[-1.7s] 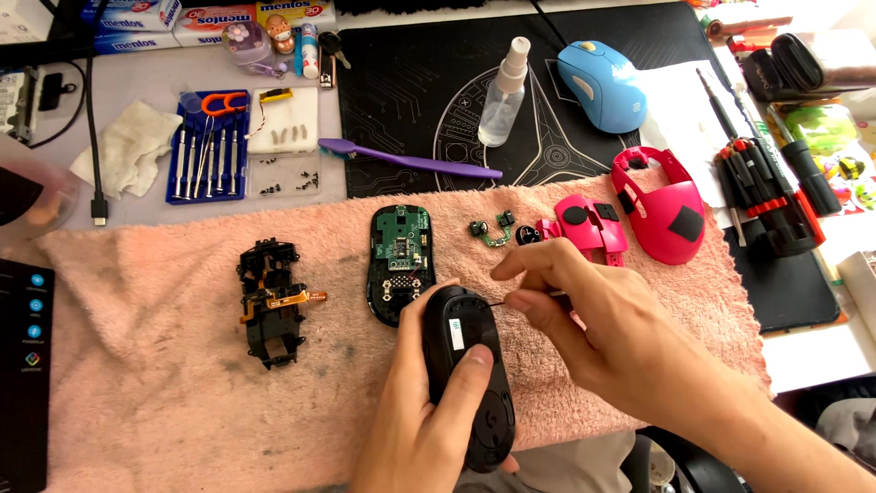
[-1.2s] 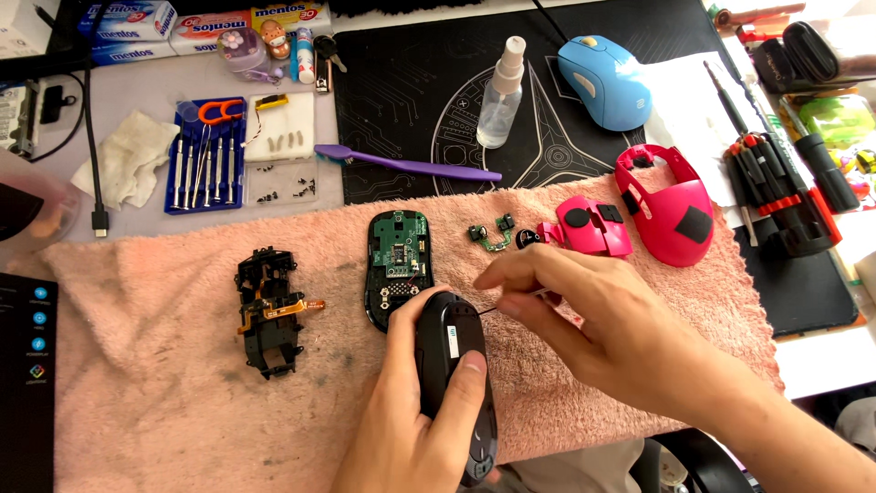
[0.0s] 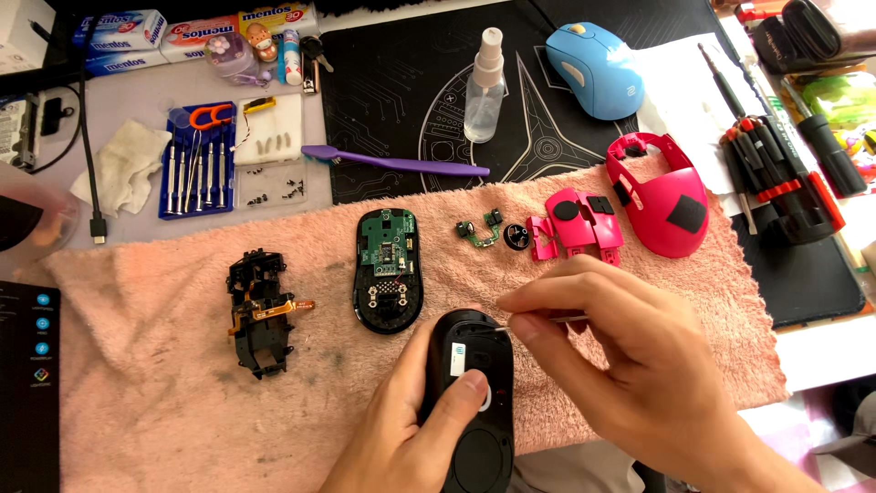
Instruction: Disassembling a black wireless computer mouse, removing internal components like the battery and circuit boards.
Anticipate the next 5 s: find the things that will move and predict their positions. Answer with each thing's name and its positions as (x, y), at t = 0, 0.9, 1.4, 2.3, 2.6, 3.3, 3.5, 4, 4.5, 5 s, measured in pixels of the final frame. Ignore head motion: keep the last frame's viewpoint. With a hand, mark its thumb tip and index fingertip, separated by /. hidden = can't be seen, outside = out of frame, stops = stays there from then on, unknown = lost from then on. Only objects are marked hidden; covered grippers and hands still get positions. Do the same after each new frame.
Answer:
black wireless mouse: (471, 400) (471, 398) (471, 400) (472, 398) (473, 401) (462, 402) (454, 401) (451, 360) (451, 344) (373, 392)
small silver screwdriver: (554, 320) (540, 331) (544, 336) (540, 337) (535, 333) (488, 328) (474, 326) (523, 312) (564, 323) (541, 315)
left hand: (477, 370)/(468, 312) (485, 382)/(472, 306) (497, 385)/(485, 314) (506, 396)/(497, 341) (513, 390)/(503, 339) (477, 386)/(475, 331) (471, 380)/(472, 326) (482, 369)/(461, 279) (470, 364)/(440, 262) (362, 364)/(386, 329)
right hand: (522, 319)/(512, 308) (492, 329)/(469, 294) (485, 343)/(461, 302) (467, 370)/(438, 316) (482, 367)/(450, 309) (483, 331)/(460, 294) (482, 334)/(446, 308) (505, 321)/(489, 311) (540, 329)/(533, 317) (487, 344)/(492, 320)

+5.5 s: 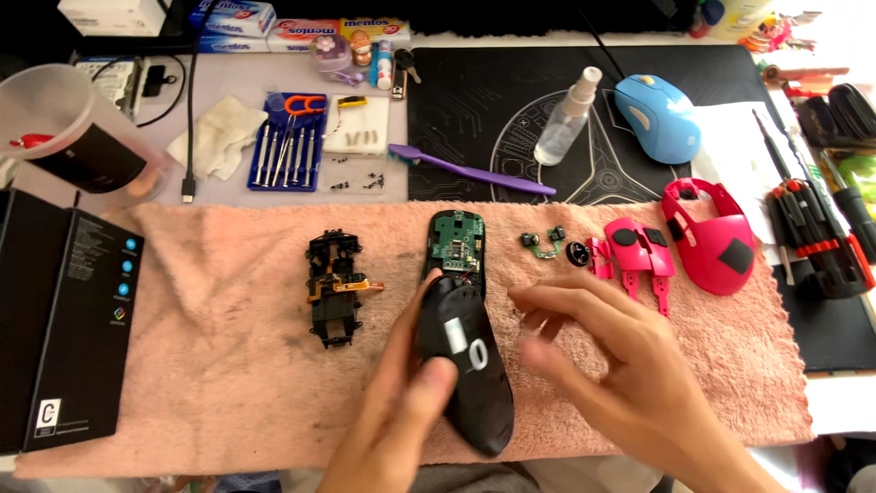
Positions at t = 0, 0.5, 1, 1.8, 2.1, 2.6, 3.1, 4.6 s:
black wireless mouse: (464, 363) (479, 368) (478, 347) (449, 344) (448, 343) (466, 338) (476, 333) (465, 385)
left hand: (449, 366)/(445, 276) (496, 392)/(467, 296) (451, 331)/(466, 285) (401, 315)/(485, 311) (407, 318)/(460, 291) (448, 331)/(462, 287) (458, 343)/(461, 275) (483, 427)/(496, 338)
right hand: (524, 350)/(511, 300) (507, 414)/(498, 291) (527, 385)/(519, 268) (544, 362)/(518, 261) (539, 363)/(516, 261) (496, 368)/(501, 253) (489, 381)/(498, 261) (578, 419)/(519, 352)

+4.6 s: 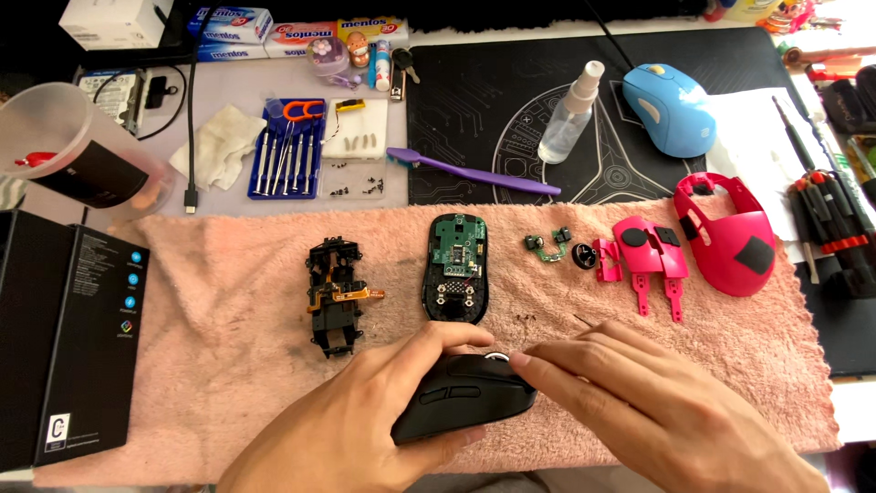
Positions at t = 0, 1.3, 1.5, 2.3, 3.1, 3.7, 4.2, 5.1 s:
black wireless mouse: (463, 397) (475, 403) (478, 401) (497, 399) (478, 405) (489, 402) (496, 413) (503, 411)
black mouse button cover: (490, 373) (521, 367) (526, 364) (640, 175) (633, 181) stops
black mouse button cover: hidden hidden hidden (557, 374) (544, 372) (557, 373) (560, 374) (583, 373)
left hand: (481, 441)/(495, 348) (491, 457)/(500, 366) (496, 455)/(508, 363) (496, 422)/(516, 350) (495, 450)/(516, 360) (498, 433)/(509, 358) (493, 439)/(501, 348) (504, 453)/(510, 347)
right hand: (579, 435)/(517, 364) (580, 355)/(561, 353) (568, 385)/(550, 349) (684, 163)/(676, 180) (588, 441)/(550, 385) (587, 399)/(563, 384) (589, 432)/(581, 391) (609, 400)/(584, 395)

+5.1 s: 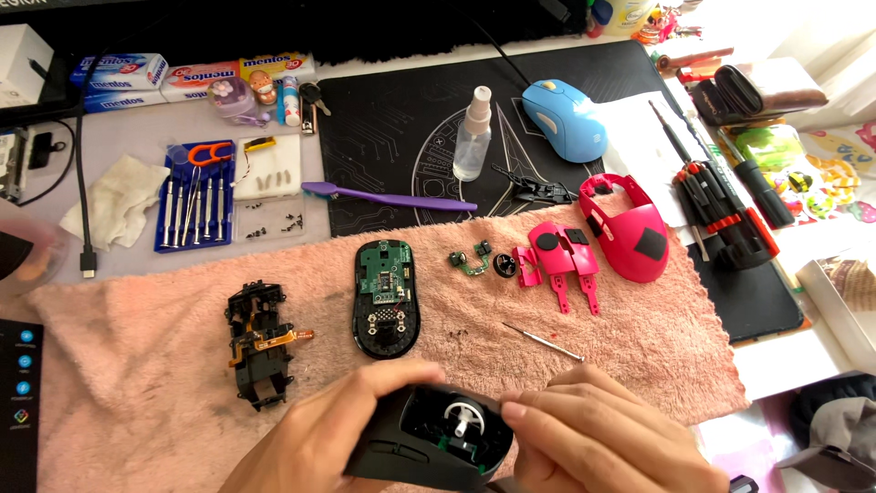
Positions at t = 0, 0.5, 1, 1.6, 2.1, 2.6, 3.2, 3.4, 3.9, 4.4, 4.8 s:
black wireless mouse: (431, 437) (438, 429) (430, 444) (437, 455) (448, 447) (425, 432) (405, 438) (398, 433) (401, 408) (393, 413) (385, 406)
small silver screwdriver: (545, 342) (545, 342) (545, 342) (545, 342) (545, 342) (545, 342) (545, 342) (545, 342) (529, 341) (494, 335) (464, 330)
black mouse button cover: (476, 394) (478, 387) (472, 404) (487, 416) (512, 400) (621, 245) (515, 176) stops
left hand: (434, 480)/(435, 370) (441, 466)/(439, 368) (433, 476)/(439, 388) (422, 464)/(452, 404) (430, 470)/(447, 439) (432, 464)/(428, 440) (387, 446)/(403, 438) (376, 438)/(395, 429) (393, 462)/(405, 411) (394, 461)/(394, 376) (393, 453)/(383, 370)
right hand: (514, 412)/(496, 409) (518, 388)/(509, 401) (512, 461)/(491, 419) (539, 478)/(512, 424) (556, 430)/(553, 400) (655, 267)/(667, 261) (559, 195)/(556, 183) (551, 251)/(545, 240) (546, 352)/(546, 347) (523, 349)/(504, 310) (460, 336)/(455, 332)

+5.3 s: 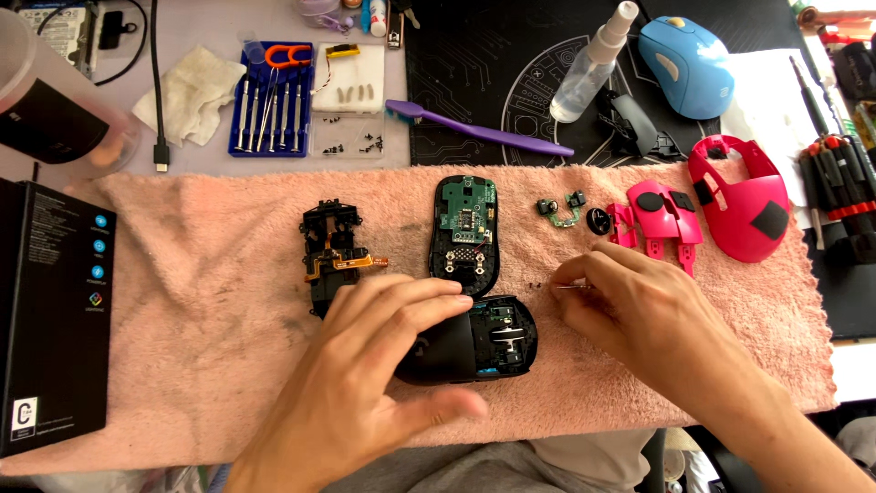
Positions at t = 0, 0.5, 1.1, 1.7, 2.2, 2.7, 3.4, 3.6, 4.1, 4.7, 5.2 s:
black wireless mouse: (465, 341) (465, 341) (464, 343) (489, 360) (480, 351) (497, 359) (482, 356) (484, 357) (481, 352) (469, 340) (486, 345)
small silver screwdriver: (575, 286) (574, 305) (571, 298) (565, 319) (567, 324) (571, 329) (577, 317) (592, 307) (570, 308) (598, 283) (653, 303)
left hand: (483, 405)/(466, 301) (441, 322)/(444, 309) (449, 325)/(451, 311) (500, 343)/(503, 324) (485, 312)/(489, 295) (503, 341)/(509, 324) (509, 331)/(505, 326) (511, 329)/(512, 321) (508, 326)/(510, 308) (479, 350)/(468, 302) (482, 391)/(484, 315)
right hand: (560, 300)/(559, 288) (562, 317)/(559, 292) (556, 312)/(556, 291) (511, 342)/(515, 347) (594, 310)/(540, 265) (552, 339)/(547, 322) (580, 328)/(555, 305) (561, 319)/(568, 305) (538, 319)/(543, 303) (574, 288)/(570, 287) (636, 304)/(631, 306)

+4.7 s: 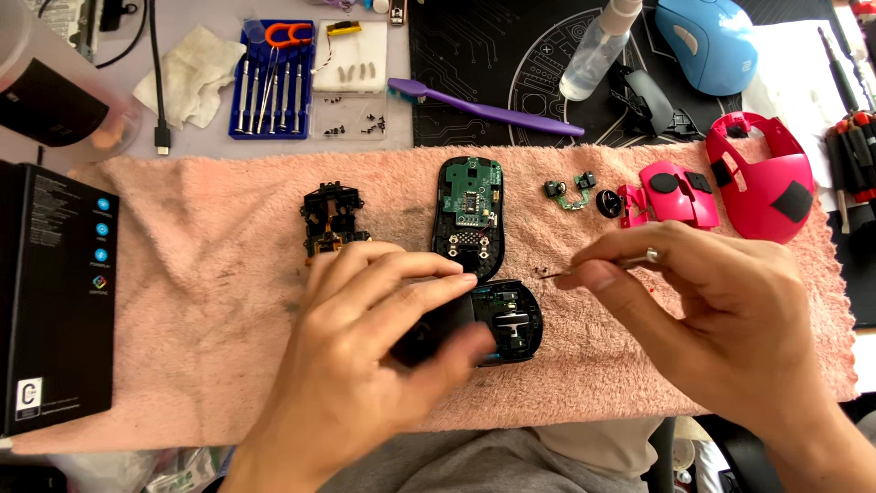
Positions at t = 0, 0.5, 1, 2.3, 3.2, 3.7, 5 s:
black wireless mouse: (472, 323) (489, 330) (510, 299) (470, 340) (479, 343) stops
small silver screwdriver: (609, 264) (667, 287) (701, 288) (566, 295) (650, 345) (625, 358) (613, 396)
small black plastic bracket: hidden (515, 304) (527, 252) (522, 237) hidden hidden hidden
left hand: (482, 333)/(471, 284) (486, 376)/(489, 298) (528, 315)/(527, 249) (486, 396)/(484, 346) (524, 321)/(521, 310) (499, 380)/(486, 371) (488, 375)/(493, 374)
right hand: (583, 270)/(579, 269) (649, 288)/(644, 290) (685, 291)/(677, 291) (540, 298)/(541, 294) (602, 336)/(596, 330) (575, 349)/(571, 342) (525, 388)/(514, 335)

